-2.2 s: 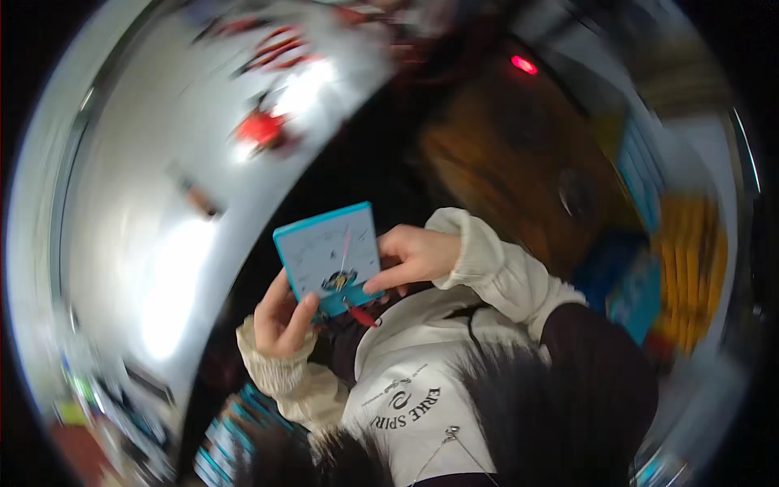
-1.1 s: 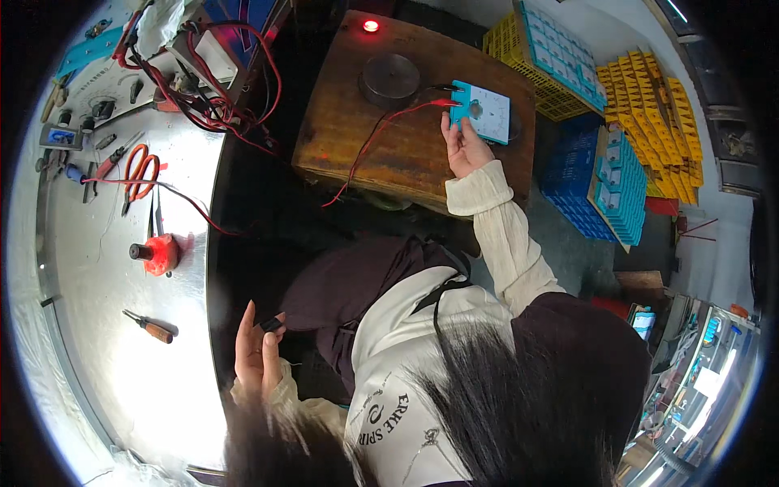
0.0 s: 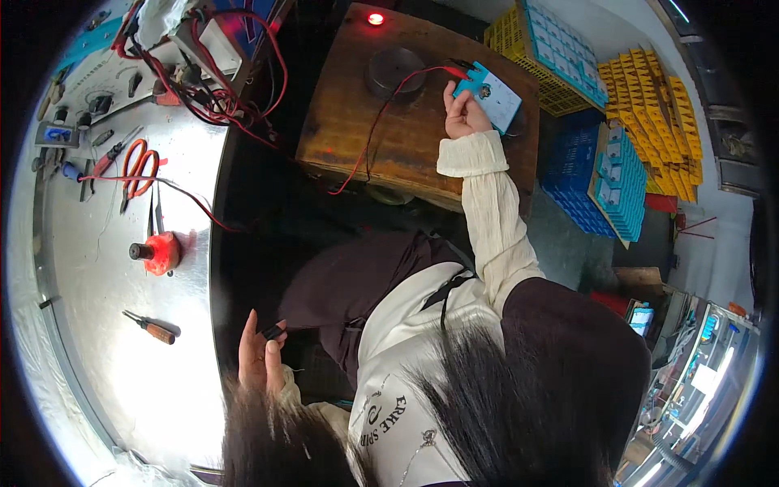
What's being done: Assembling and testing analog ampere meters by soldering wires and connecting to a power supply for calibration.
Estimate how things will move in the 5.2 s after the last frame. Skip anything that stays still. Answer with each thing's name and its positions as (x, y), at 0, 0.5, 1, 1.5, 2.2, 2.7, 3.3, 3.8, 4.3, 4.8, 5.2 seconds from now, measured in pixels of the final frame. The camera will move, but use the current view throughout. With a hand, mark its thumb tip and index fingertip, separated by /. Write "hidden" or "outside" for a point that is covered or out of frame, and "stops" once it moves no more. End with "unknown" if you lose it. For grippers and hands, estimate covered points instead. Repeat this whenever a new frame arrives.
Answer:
teal analog ammeter: (491, 97) (486, 96) (317, 172) (228, 363) (234, 325) (228, 325) (229, 332) (228, 328) (227, 331) (217, 330) (176, 407)
red alligator clip lead: (455, 72) (451, 72) (352, 235) (268, 367) (285, 334) (275, 337) (267, 324) (267, 323) (274, 356) (271, 364) (303, 383)
black alligator clip lead: (461, 63) (459, 63) (333, 245) (277, 385) (286, 359) (280, 359) (280, 362) (279, 360) (279, 368) (262, 370) (293, 399)
left hand: (270, 338)/(248, 310) (277, 349)/(252, 317) (272, 352)/(248, 326) (251, 398)/(234, 391) (253, 368)/(229, 360) (251, 370)/(227, 361) (248, 376)/(228, 365) (246, 373)/(226, 362) (247, 373)/(227, 365) (240, 376)/(214, 365) (204, 425)/(187, 431)
right hand: (467, 89)/(466, 88) (463, 89)/(460, 87) (354, 195)/(334, 184) (230, 349)/(227, 330) (294, 340)/(275, 328) (283, 341)/(270, 336) (275, 337)/(258, 321) (274, 334)/(259, 319) (280, 369)/(264, 355) (278, 374)/(263, 365) (304, 390)/(286, 384)

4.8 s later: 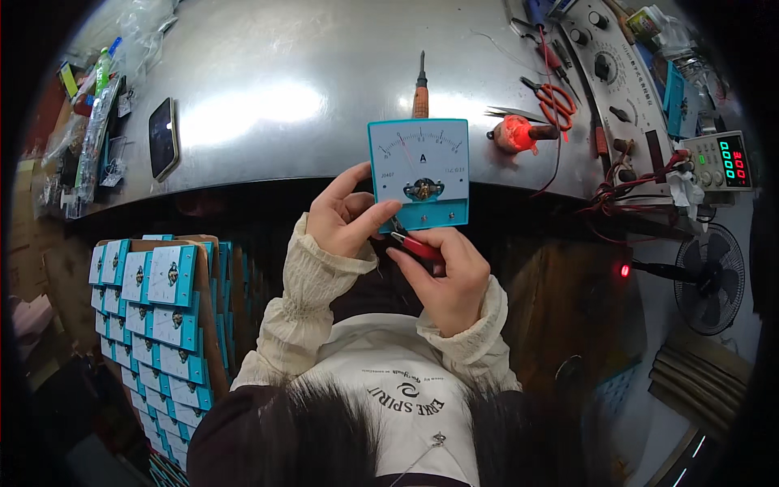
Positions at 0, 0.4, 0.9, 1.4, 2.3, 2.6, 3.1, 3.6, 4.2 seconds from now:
teal analog ammeter: (420, 173) (306, 97) (338, 104) (348, 106) stops
red alligator clip lead: (420, 248) (389, 281) hidden hidden hidden hidden hidden hidden hidden
black alligator clip lead: (402, 234) (361, 268) hidden hidden hidden hidden hidden hidden hidden
small black block: hidden hidden hidden (220, 30) (236, 44) (239, 46) hidden hidden hidden
left hand: (390, 206)/(376, 163) (299, 140)/(279, 109) (368, 131)/(334, 77) (237, 20)/(237, 35) (251, 45)/(248, 48) (253, 47)/(251, 50) stops
right hand: (401, 254)/(419, 240) (375, 280)/(386, 261) (511, 175)/(520, 158) (549, 38)/(549, 27) (676, 46)/(672, 35) (669, 41)/(668, 38) (661, 34)/(657, 26) (652, 27)/(661, 27) unknown

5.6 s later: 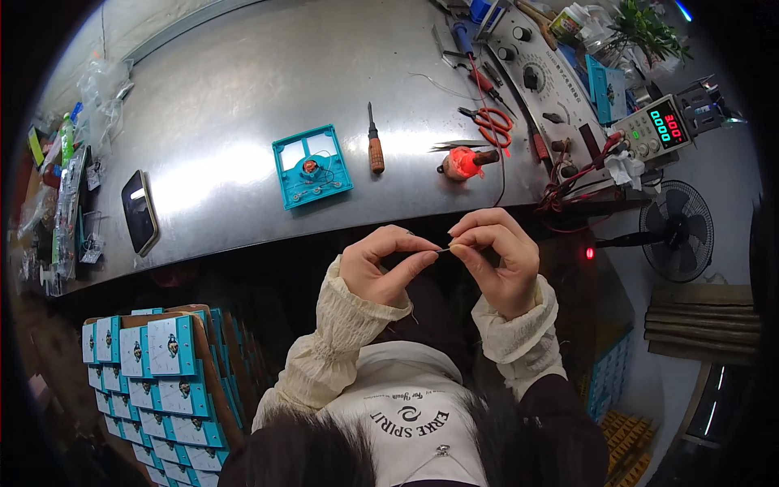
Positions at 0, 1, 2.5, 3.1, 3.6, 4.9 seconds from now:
small black block: hidden (313, 200) (324, 181) (325, 182) (323, 183) (311, 208)
thin piece of solder wire: (443, 250) (346, 202) hidden hidden hidden (336, 211)
blue-handled soldering iron: (461, 37) (510, 35) (356, 89) (353, 121) (342, 118) (522, 135)
left hand: (428, 262)/(429, 250) (328, 212)/(321, 206) (331, 201)/(326, 195) (332, 201)/(327, 194) (330, 201)/(325, 197) (322, 215)/(318, 210)
right hand: (455, 244)/(462, 238) (529, 33)/(527, 39) (349, 146)/(351, 135) (353, 175)/(351, 169) (337, 173)/(340, 161) (535, 141)/(531, 131)

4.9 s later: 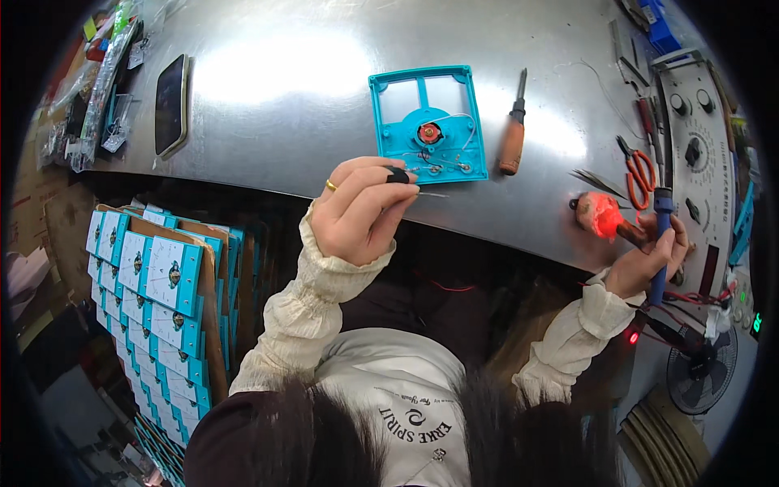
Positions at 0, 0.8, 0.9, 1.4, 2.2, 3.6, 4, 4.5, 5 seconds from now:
teal analog ammeter: (428, 125) (428, 125) (428, 125) (428, 125) (428, 125) (416, 116) (411, 116) stops
small black block: (397, 175) (401, 162) (399, 159) (359, 160) (373, 162) hidden hidden hidden hidden
thin piece of solder wire: (430, 195) (441, 179) (444, 181) (410, 170) (420, 174) (447, 153) stops
blue-handled soldering iron: (663, 213) (657, 155) (650, 149) (641, 143) (639, 140) (544, 282) (532, 278) (525, 276) (537, 278)
left hand: (408, 190)/(405, 184) (406, 178)/(409, 174) (414, 180)/(414, 172) (389, 178)/(387, 170) (398, 177)/(399, 168) (430, 160)/(427, 156) (430, 157)/(425, 157) stops
right hand: (672, 231)/(671, 213) (665, 166)/(662, 160) (660, 154)/(656, 147) (650, 148)/(647, 142) (650, 149)/(646, 144) (544, 301)/(564, 290) (533, 294)/(549, 292) (530, 292)/(540, 291) (538, 293)/(556, 293)

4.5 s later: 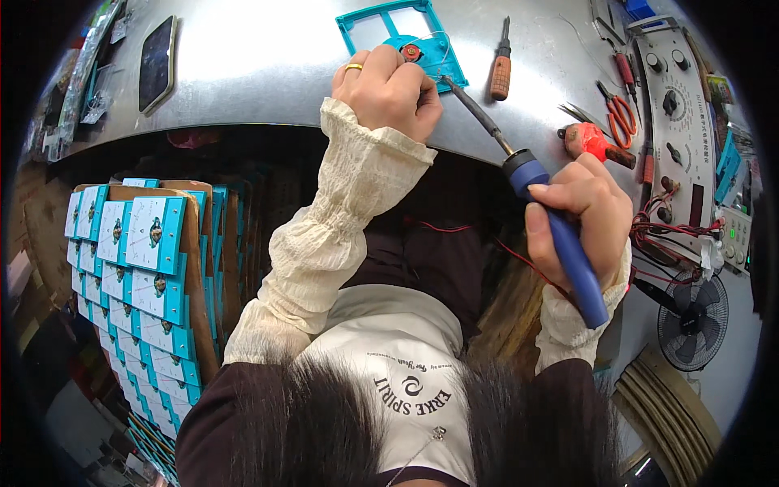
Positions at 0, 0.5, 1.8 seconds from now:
blue-handled soldering iron: (531, 181) (542, 185) (614, 172)
right hand: (535, 202)/(549, 190) (543, 203)/(564, 194) (601, 193)/(625, 181)

